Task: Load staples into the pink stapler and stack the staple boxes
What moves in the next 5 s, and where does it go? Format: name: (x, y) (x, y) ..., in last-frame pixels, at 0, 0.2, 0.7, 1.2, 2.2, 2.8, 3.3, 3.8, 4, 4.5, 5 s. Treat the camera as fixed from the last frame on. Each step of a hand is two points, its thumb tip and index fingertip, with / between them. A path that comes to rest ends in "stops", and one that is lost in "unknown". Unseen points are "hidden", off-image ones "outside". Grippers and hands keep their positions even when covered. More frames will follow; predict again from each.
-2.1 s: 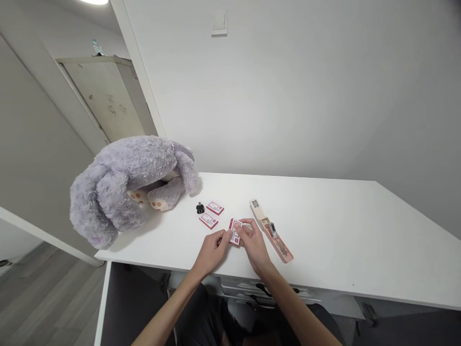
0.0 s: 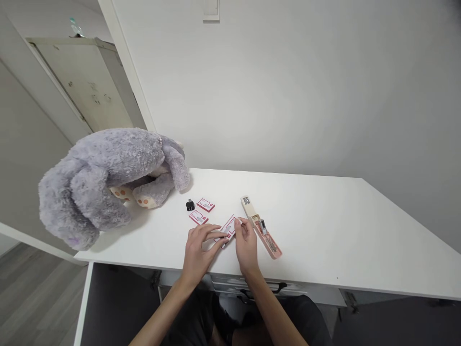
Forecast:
red and white staple box: (228, 230) (228, 229) (228, 229) (228, 228) (231, 226) (229, 229) (225, 231) (192, 229) stops
left hand: (227, 239)/(221, 229) (226, 240)/(222, 232) (228, 239)/(223, 230) (227, 239)/(219, 229) (219, 226)/(215, 222) (218, 231)/(215, 226) (223, 234)/(221, 229) (184, 220)/(187, 220) (181, 222)/(178, 216) (214, 239)/(200, 250) (221, 242)/(209, 253)
right hand: (238, 220)/(234, 222) (238, 220)/(235, 222) (239, 220)/(236, 223) (238, 220)/(235, 224) (238, 219)/(236, 224) (237, 220)/(238, 218) (232, 222)/(227, 221) (229, 225)/(228, 224) (239, 246)/(235, 243) (276, 252)/(280, 242) (279, 246)/(281, 242)

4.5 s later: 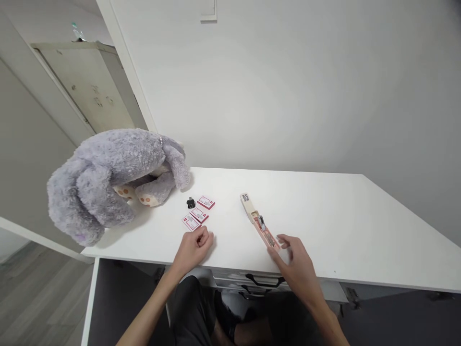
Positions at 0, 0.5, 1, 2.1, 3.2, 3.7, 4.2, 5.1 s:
pink stapler: (260, 223) (260, 224) (249, 211) (217, 192) stops
left hand: (213, 235)/(200, 245) (220, 238)/(208, 247) (219, 239)/(208, 249) (216, 237)/(206, 249) (217, 239)/(202, 247) (214, 245)/(201, 249) stops
right hand: (273, 246)/(278, 237) (277, 241)/(279, 237) (259, 211)/(261, 208) (264, 217)/(263, 218) (281, 231)/(279, 231) stops

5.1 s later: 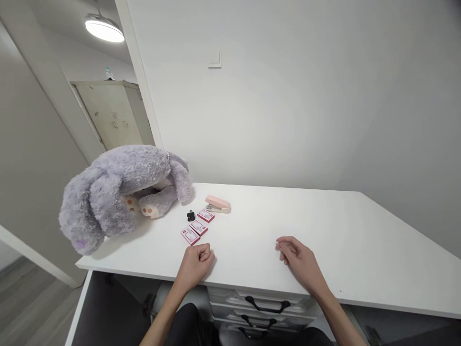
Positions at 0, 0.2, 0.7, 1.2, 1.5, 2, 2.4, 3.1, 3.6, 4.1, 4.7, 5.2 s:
pink stapler: (218, 204) (218, 204) (218, 204) (218, 204) (218, 204) (219, 203) (245, 217) (271, 241) (274, 245) (278, 245) (287, 248) (272, 237)
left hand: (210, 256)/(199, 261) (210, 257)/(199, 260) (211, 259)/(201, 262) (212, 251)/(203, 259) (224, 235)/(222, 231) (232, 222)/(230, 216) (250, 237)/(253, 231) (269, 247)/(261, 251) (274, 252)/(263, 258) (278, 255)/(271, 255) (284, 261)/(275, 251) (257, 243)/(256, 236)
right hand: (280, 243)/(277, 245) (280, 243)/(277, 244) (280, 244)/(278, 244) (281, 242)/(278, 244) (281, 242)/(278, 243) (281, 241)/(278, 243) (282, 240)/(279, 240) (273, 245)/(274, 232) (275, 247)/(274, 241) (280, 243)/(278, 238) (290, 234)/(286, 232) (295, 232)/(302, 225)

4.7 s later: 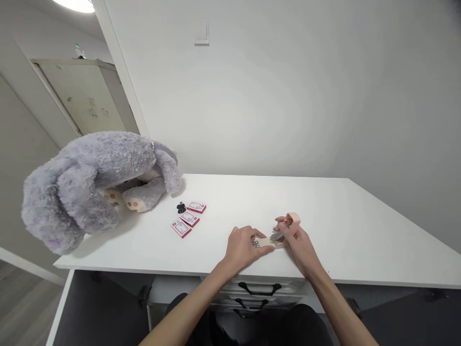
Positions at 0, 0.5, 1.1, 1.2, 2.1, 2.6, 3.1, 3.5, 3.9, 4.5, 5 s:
red and white staple box: (181, 228) (181, 228) (181, 228) (181, 228) (216, 237) (247, 243) (241, 236) (240, 237) (240, 236) (238, 236) (236, 235)
pink stapler: (277, 235) (263, 226) (255, 223) stops
left hand: (275, 249)/(266, 239) (248, 233)/(246, 225) (233, 232)/(233, 214) (226, 232)/(223, 211) (217, 248)/(203, 226) (246, 253)/(239, 232) (237, 241)/(230, 230) (235, 238)/(234, 231) (236, 240)/(232, 235) (234, 238)/(228, 234) (232, 236)/(227, 232)
right hand: (281, 222)/(276, 221) (285, 220)/(292, 212) (287, 229)/(289, 224) (286, 229)/(286, 225) (265, 239)/(263, 242) (256, 240)/(245, 238) (258, 236)/(248, 235) (253, 241)/(249, 233) (256, 241)/(251, 241) (255, 248)/(251, 245) (254, 245)/(254, 246)

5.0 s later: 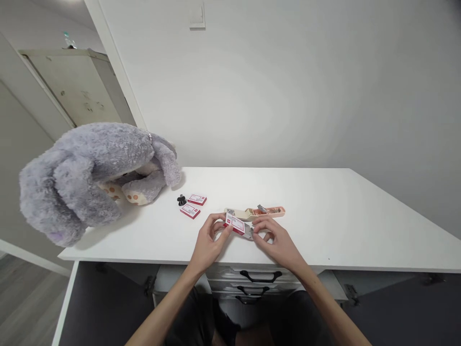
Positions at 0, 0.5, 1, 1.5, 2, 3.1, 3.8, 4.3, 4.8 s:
red and white staple box: (236, 225) (233, 223) (243, 231) (246, 233) (243, 228) (242, 227) (240, 224) (234, 221) (231, 220)
left hand: (232, 225)/(227, 222) (228, 223)/(220, 215) (239, 236)/(234, 219) (242, 240)/(240, 222) (239, 235)/(233, 219) (237, 234)/(232, 218) (235, 230)/(229, 216) (230, 225)/(223, 214) (225, 223)/(221, 211)
right hand: (254, 234)/(254, 235) (256, 227)/(256, 228) (253, 232)/(256, 227) (255, 234)/(256, 225) (259, 228)/(258, 224) (255, 228)/(255, 233) stops

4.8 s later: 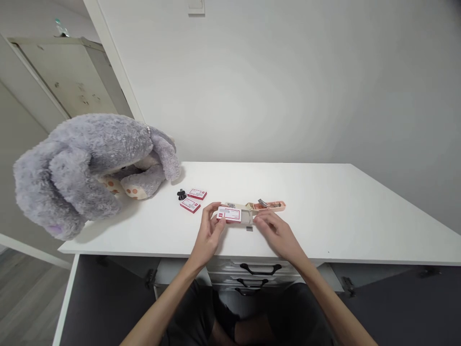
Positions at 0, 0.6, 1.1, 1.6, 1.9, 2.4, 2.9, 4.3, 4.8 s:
red and white staple box: (231, 214) (242, 224) (243, 222) (188, 222) (183, 216) stops
small strip of metal staples: (249, 229) (249, 229) (249, 229) (249, 229) (249, 229) (257, 220) (265, 211) (259, 212) (259, 212)
left hand: (225, 217)/(221, 205) (238, 228)/(237, 213) (237, 228)/(234, 211) (181, 226)/(182, 213) (190, 217)/(186, 199) (231, 201)/(228, 194) (230, 202)/(229, 199) stops
right hand: (257, 221)/(253, 225) (257, 223)/(253, 229) (261, 219)/(258, 233) (258, 222)/(259, 235) (255, 225)/(254, 227) (251, 226)/(250, 227) (269, 211)/(263, 213) (260, 209)/(262, 216) (260, 208)/(261, 215)

